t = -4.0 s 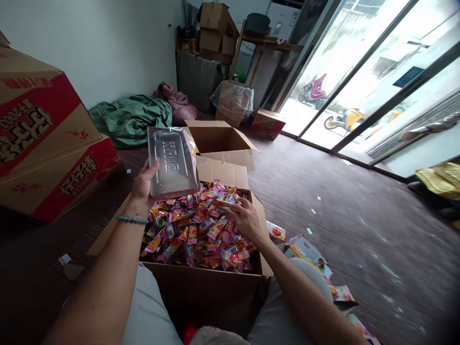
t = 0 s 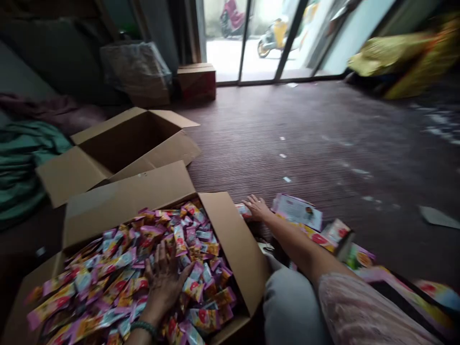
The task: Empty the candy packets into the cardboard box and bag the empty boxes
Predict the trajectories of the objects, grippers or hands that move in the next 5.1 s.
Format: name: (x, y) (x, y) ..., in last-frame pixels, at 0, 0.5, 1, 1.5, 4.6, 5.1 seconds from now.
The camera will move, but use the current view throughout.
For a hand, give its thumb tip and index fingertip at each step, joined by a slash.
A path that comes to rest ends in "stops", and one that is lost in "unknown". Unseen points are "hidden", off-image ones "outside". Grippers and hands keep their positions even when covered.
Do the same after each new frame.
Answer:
orange candy box: (244, 211) (254, 200) (134, 287) outside hidden outside
left hand: (183, 266)/(175, 243) (188, 265)/(174, 243) (45, 308)/(118, 251) outside/(65, 286) outside outside
right hand: (249, 218)/(242, 202) (257, 202)/(259, 189) (145, 264)/(141, 260) (103, 306)/(113, 279) unknown

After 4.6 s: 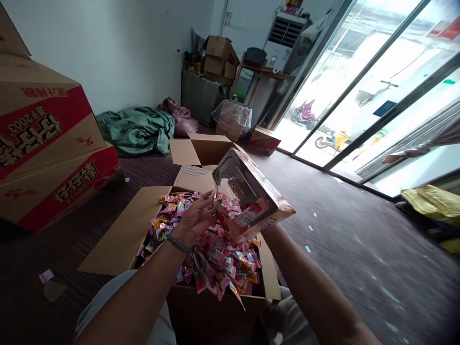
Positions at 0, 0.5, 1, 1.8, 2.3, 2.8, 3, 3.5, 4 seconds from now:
orange candy box: hidden (201, 191) (133, 173) (99, 180) (102, 183) (120, 180) (125, 182) hidden hidden
bunch of red candy packets: (224, 244) (209, 257) (201, 237) (190, 237) (196, 236) (201, 234) (201, 232) (203, 236) (202, 237)
left hand: (216, 195)/(214, 192) (181, 184)/(192, 181) (106, 177)/(129, 165) (72, 181)/(103, 170) (70, 185)/(99, 173) (95, 182)/(114, 173) (107, 180)/(117, 172) unknown

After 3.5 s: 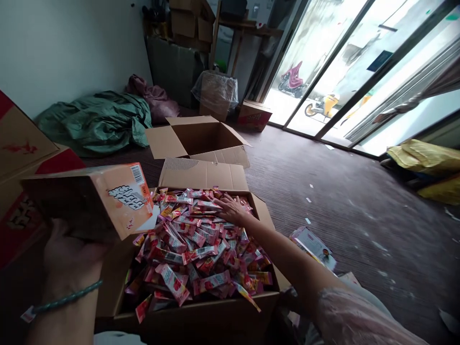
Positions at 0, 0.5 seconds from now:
right hand: (216, 215)/(212, 201) (224, 206)/(218, 195)

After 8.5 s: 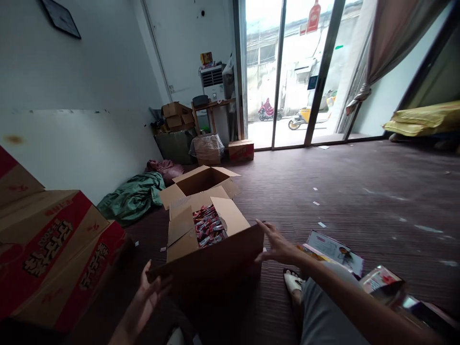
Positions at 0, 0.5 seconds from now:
large cardboard box of candy: (210, 247) (209, 235)
left hand: (161, 267)/(151, 262) (191, 250)/(163, 246)
right hand: (253, 257)/(255, 221) (230, 233)/(238, 212)

